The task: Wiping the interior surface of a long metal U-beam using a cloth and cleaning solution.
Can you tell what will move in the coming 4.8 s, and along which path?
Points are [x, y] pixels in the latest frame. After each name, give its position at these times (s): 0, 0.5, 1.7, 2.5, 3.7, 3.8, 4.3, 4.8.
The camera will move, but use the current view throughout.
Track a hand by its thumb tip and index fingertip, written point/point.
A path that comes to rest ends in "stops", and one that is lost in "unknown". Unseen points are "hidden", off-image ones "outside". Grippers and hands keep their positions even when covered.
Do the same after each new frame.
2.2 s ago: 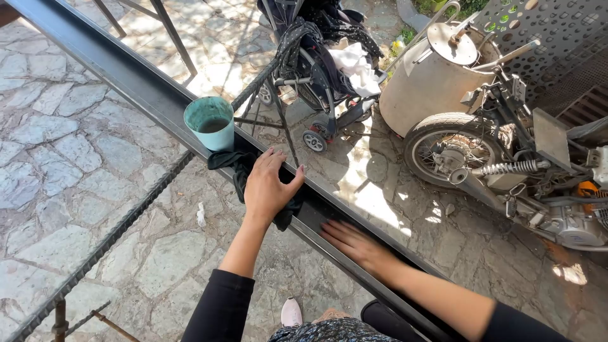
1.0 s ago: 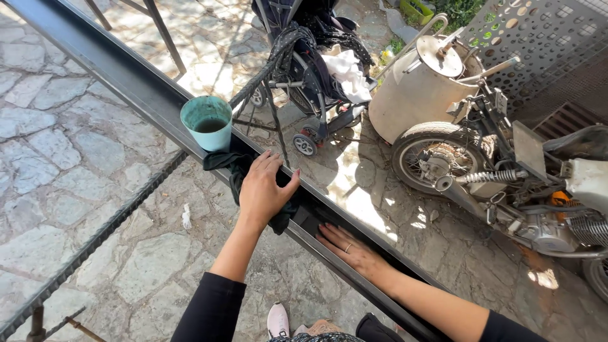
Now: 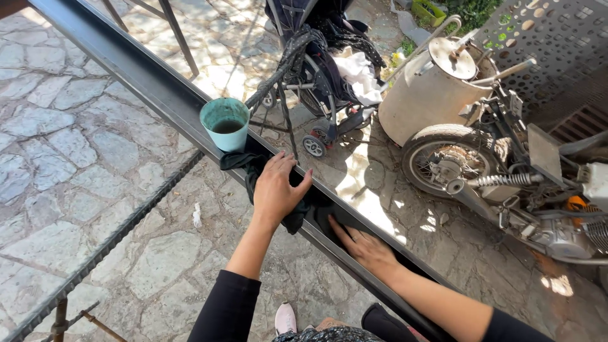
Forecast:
black sandpaper sheet: [333, 222] [393, 272] [386, 268] [350, 250] [351, 248] [347, 245] [363, 256] [329, 232]
left hand: [310, 172]/[296, 161] [307, 171]/[297, 159] [302, 173]/[294, 164] [294, 174]/[288, 167] [298, 173]/[293, 167] stops
right hand: [369, 251]/[331, 220] [404, 321]/[397, 270] [388, 280]/[374, 261] [347, 250]/[336, 232] [345, 262]/[336, 237] [346, 265]/[336, 242] [369, 276]/[350, 255] [349, 253]/[323, 238]

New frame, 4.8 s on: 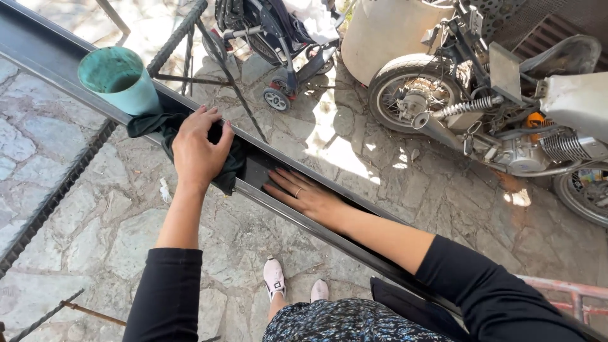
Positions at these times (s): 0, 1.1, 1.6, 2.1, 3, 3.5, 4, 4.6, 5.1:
dark green cloth: [178, 141] [177, 144] [181, 141] [183, 133] [346, 213] [365, 244] [334, 228] [314, 240] [341, 206]
black sandpaper sheet: [271, 181] [311, 205] [330, 213] [327, 203] stops
left hand: [228, 123]/[221, 116] [228, 124]/[223, 118] [218, 121]/[217, 120] [222, 151]/[219, 147] [382, 243]/[384, 215] [400, 287]/[408, 264] [342, 249]/[347, 228] [371, 234]/[369, 211] [393, 232]/[400, 204]
right hand: [299, 200]/[268, 189] [325, 224]/[300, 212] [338, 225]/[323, 208] [402, 132]/[353, 128] [319, 118]/[312, 106] [323, 91]/[317, 81] [341, 70]/[326, 62] [332, 71]/[322, 49] [327, 67]/[325, 61]

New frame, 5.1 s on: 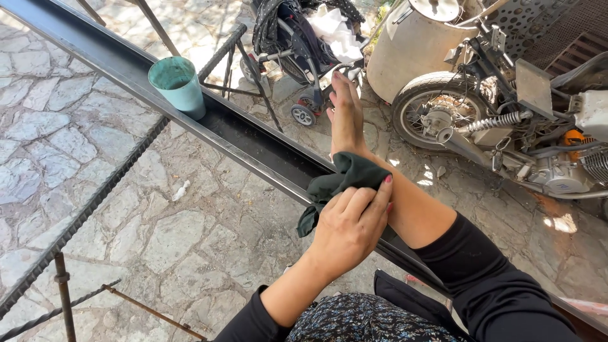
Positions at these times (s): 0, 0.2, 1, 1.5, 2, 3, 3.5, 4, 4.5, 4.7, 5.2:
dark green cloth: [342, 183] [347, 196] [256, 132] [261, 139] [258, 140] [256, 144] [255, 141] [253, 140] [256, 135] stops
black sandpaper sheet: [339, 200] [339, 200] [339, 200] [339, 200] [340, 201] [306, 182] [305, 180] [323, 190] [343, 202] [337, 202] [346, 207]
left hand: [386, 206]/[392, 182] [381, 226]/[392, 208] [253, 108]/[251, 98] [262, 117]/[260, 116] [261, 120]/[259, 118] stops
right hand: [335, 74]/[337, 71] [331, 75]/[334, 74] [334, 131]/[317, 133] [327, 162]/[312, 167] [341, 204]/[327, 189] [318, 201]/[297, 185] [315, 204]/[297, 185] [335, 211]/[316, 193] [347, 221]/[336, 197] [340, 217]/[328, 194] [354, 229]/[338, 207]

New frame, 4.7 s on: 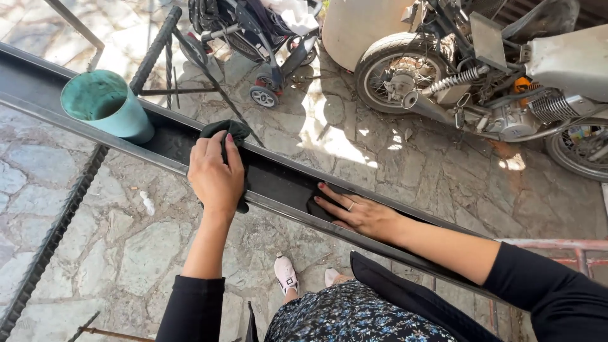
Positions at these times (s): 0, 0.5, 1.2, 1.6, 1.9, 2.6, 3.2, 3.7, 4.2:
dark green cloth: [226, 152] [228, 153] [231, 153] [231, 151] [231, 148] [230, 146] [230, 141] stops
black sandpaper sheet: [325, 205] [340, 212] [371, 222] [378, 220] [356, 214] [322, 194] [357, 206] [367, 210] [365, 209]
left hand: [227, 136]/[225, 134] [225, 137]/[224, 135] [222, 135]/[220, 136] [223, 130]/[222, 132] [226, 129]/[224, 130] [227, 128]/[226, 128] [222, 127]/[223, 126] stops
right hand: [331, 222]/[315, 200] [349, 235]/[329, 214] [395, 231]/[360, 233] [420, 211]/[386, 214] [383, 205]/[353, 205] [344, 190]/[321, 181] [384, 215]/[353, 203] [391, 231]/[359, 204] [384, 234]/[355, 203]

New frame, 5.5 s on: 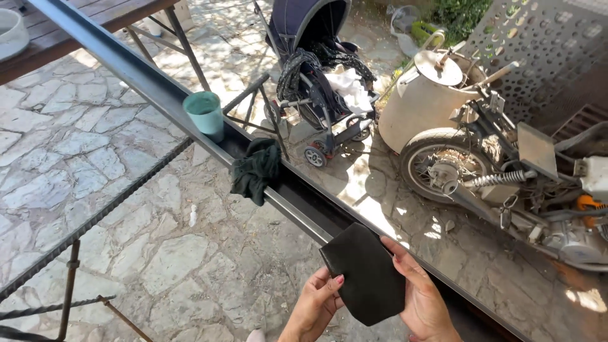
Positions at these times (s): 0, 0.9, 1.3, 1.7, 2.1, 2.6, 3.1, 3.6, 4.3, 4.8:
light teal plastic cup: [205, 115] [205, 115] [205, 115] [205, 115] [208, 117] [205, 96] [290, 217] outside outside outside
black sandpaper sheet: [365, 273] [194, 231] [224, 135] [196, 85] [182, 81] [176, 45] [277, 187] outside outside outside
left hand: [343, 275]/[349, 262] [179, 234]/[187, 222] [178, 211]/[185, 196] [169, 139]/[149, 110] [210, 132]/[200, 91] [215, 110]/[211, 69] [271, 246]/[302, 161] outside outside outside
right hand: [394, 260]/[381, 238] [200, 254]/[218, 232] [246, 154]/[246, 136] [218, 86]/[209, 85] [205, 86]/[195, 88] [172, 61]/[173, 53] [258, 215]/[267, 201] outside outside outside

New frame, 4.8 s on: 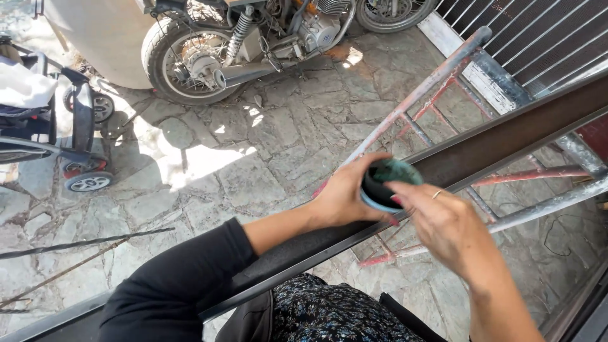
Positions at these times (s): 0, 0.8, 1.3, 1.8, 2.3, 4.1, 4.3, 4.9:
light teal plastic cup: [389, 186] [407, 183] stops
dark green cloth: outside outside outside outside outside hidden outside [280, 264]
black sandpaper sheet: [382, 188] [414, 179] [530, 161] [497, 310] [364, 334] [99, 325] [117, 323] outside
left hand: [394, 225]/[390, 157] [405, 216]/[397, 129] [281, 296]/[257, 225] outside outside outside/[91, 314] [83, 339]/[114, 317] outside/[75, 335]
right hand: [406, 208]/[390, 188] [448, 187]/[434, 171] outside [559, 340]/[548, 308] outside/[403, 330] unknown

